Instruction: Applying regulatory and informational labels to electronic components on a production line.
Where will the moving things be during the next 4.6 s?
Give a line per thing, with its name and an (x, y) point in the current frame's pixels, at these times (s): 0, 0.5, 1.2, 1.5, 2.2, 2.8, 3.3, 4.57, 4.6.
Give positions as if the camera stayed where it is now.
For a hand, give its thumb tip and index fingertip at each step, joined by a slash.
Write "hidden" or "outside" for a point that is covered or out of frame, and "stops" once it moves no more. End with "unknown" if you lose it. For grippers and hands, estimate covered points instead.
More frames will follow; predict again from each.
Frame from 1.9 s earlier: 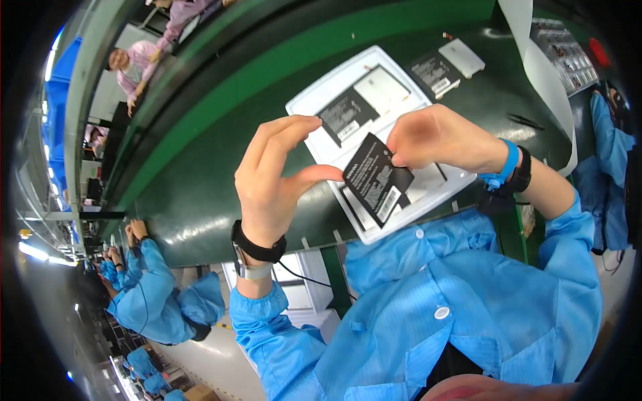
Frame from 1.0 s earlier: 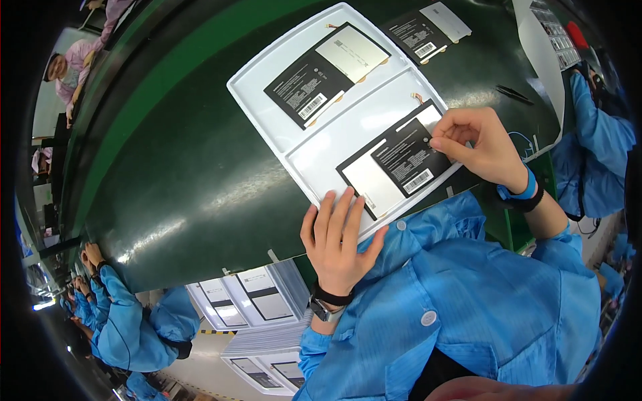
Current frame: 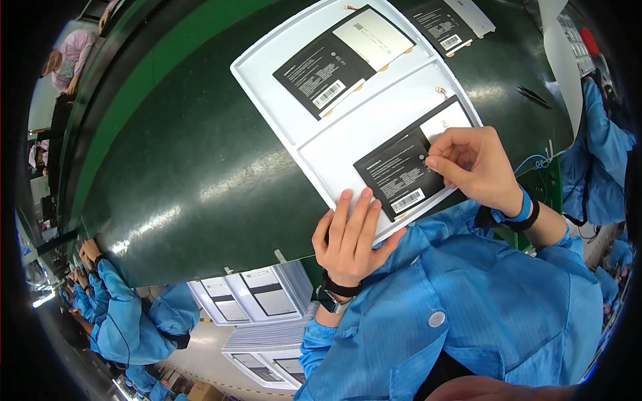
black printed barcode label: (399, 173) (398, 175) (399, 174) (400, 173) (408, 171) (408, 171) (408, 171) (350, 243) (333, 263)
white tray with two batteries: (365, 102) (365, 102) (365, 102) (365, 102) (365, 102) (365, 102) (365, 102) (291, 165) (263, 196)
left hand: (399, 225)/(372, 203) (398, 226)/(371, 204) (398, 226)/(373, 201) (397, 229)/(387, 207) (391, 223)/(389, 209) (387, 225)/(385, 212) (380, 225)/(379, 212) (282, 272)/(238, 250) (271, 288)/(227, 269)
right hand: (429, 161)/(433, 163) (428, 163)/(432, 165) (427, 162)/(432, 164) (427, 163)/(432, 163) (397, 238)/(386, 194) (415, 221)/(407, 133) (436, 221)/(419, 174) (463, 138)/(442, 99) (450, 146)/(423, 107)

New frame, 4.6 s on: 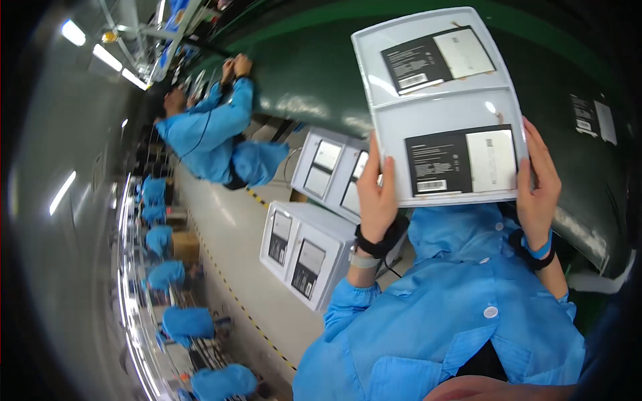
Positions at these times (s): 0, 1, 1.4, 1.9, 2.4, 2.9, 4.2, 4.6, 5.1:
black printed barcode label: (438, 163) (305, 282) (305, 282) hidden hidden hidden hidden hidden hidden
white tray with two batteries: (441, 100) (288, 253) (288, 253) (288, 253) (288, 253) (288, 253) hidden hidden hidden
white tray with two batteries: (339, 174) (339, 174) (340, 183) (336, 182) (318, 188) (311, 216) (511, 113) stops
left hand: (389, 159)/(375, 132) (292, 295)/(286, 287) (285, 291)/(274, 287) (322, 201)/(324, 205) (296, 210)/(303, 212) (278, 245)/(286, 239) unknown
right hand: (527, 159)/(523, 126) (364, 174)/(352, 155) (380, 163)/(379, 154) (373, 158)/(373, 154) (369, 158)/(367, 154) (366, 221)/(360, 197) unknown

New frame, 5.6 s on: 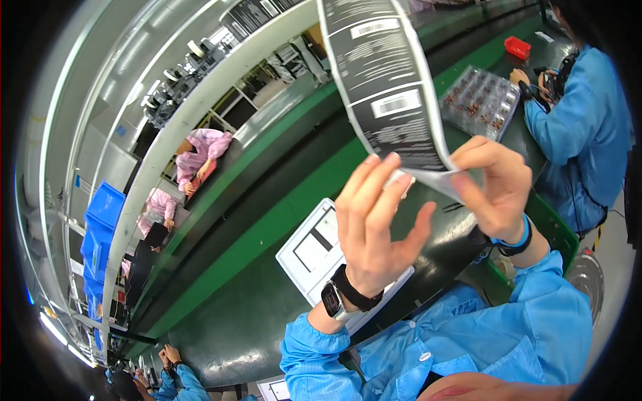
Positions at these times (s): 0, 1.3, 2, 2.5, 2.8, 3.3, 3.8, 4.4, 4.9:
long strip of labels on white backing: (411, 150) (416, 141) (400, 150) (442, 173) stops
black printed barcode label: (403, 133) (405, 165) (315, 199) (323, 268) (325, 269) (320, 238) (305, 248) stops
black printed barcode label: (374, 58) (403, 109) hidden hidden hidden hidden hidden hidden hidden
left hand: (424, 200)/(404, 173) (393, 202)/(393, 188) (284, 203)/(288, 197) (302, 269)/(300, 263) (312, 281)/(311, 274) (324, 283)/(316, 266) (321, 285)/(308, 267) stops
right hand: (455, 177)/(451, 167) (404, 200)/(399, 192) (463, 181)/(456, 171) (341, 256)/(339, 254) (348, 259)/(349, 256) (343, 227)/(345, 226) (329, 242)/(333, 241) stops

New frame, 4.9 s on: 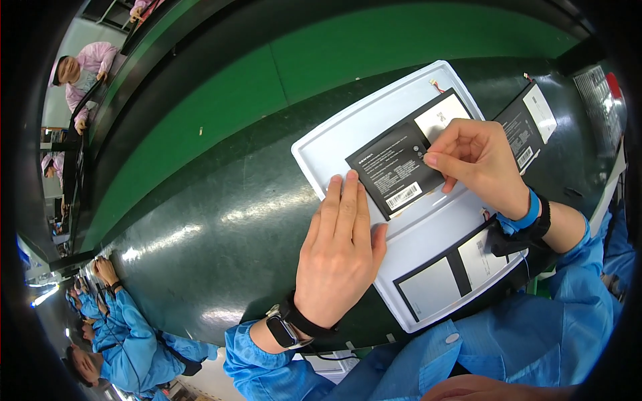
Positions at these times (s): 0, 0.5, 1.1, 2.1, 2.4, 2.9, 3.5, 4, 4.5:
left hand: (373, 228)/(359, 189) (371, 228)/(363, 186) (372, 229)/(374, 192) (361, 235)/(376, 200) (360, 239)/(372, 201) (365, 241)/(373, 201) (357, 241)/(368, 201) (353, 233)/(370, 192) (350, 227)/(359, 194)
right hand: (428, 159)/(434, 158) (427, 159)/(434, 160) (425, 159)/(432, 160) (424, 160)/(430, 161) (446, 153)/(448, 145) (390, 244)/(365, 168) (411, 244)/(391, 168) (452, 214)/(433, 163) unknown

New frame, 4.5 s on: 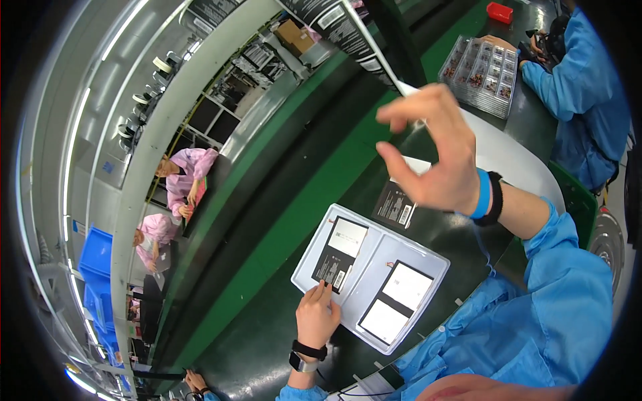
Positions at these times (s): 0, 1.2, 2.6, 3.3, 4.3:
long strip of labels on white backing: (411, 95) (370, 108) (485, 154) stops
black printed barcode label: (366, 55) (386, 122) (342, 285) (400, 273) (413, 214)
left hand: (329, 301)/(327, 285) (413, 162)/(402, 133) (327, 291)/(283, 225) (391, 344)/(376, 329) (399, 338)/(370, 315)
right hand: (391, 150)/(382, 117) (438, 167)/(427, 153) (390, 252)/(376, 245) (421, 258)/(425, 256) (435, 209)/(432, 206)

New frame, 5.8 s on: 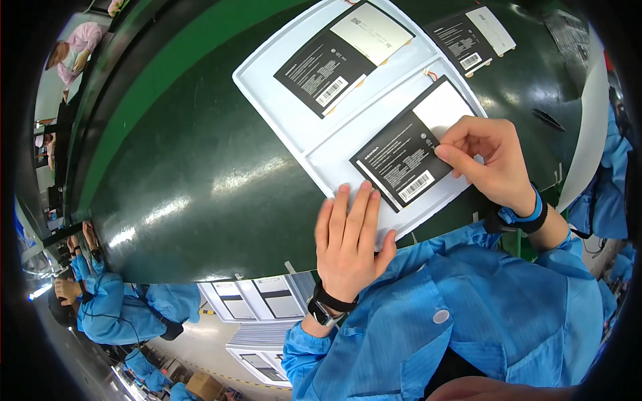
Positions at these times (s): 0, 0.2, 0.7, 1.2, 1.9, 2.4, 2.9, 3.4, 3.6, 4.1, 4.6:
right hand: (438, 152)/(442, 154) (432, 158)/(435, 160) (432, 157)/(436, 160) (430, 158)/(435, 161) (430, 159)/(435, 162) (428, 158)/(432, 160) (427, 147)/(443, 153) (404, 244)/(380, 183) (391, 249)/(367, 177) (428, 197)/(418, 124) (458, 183)/(445, 128)

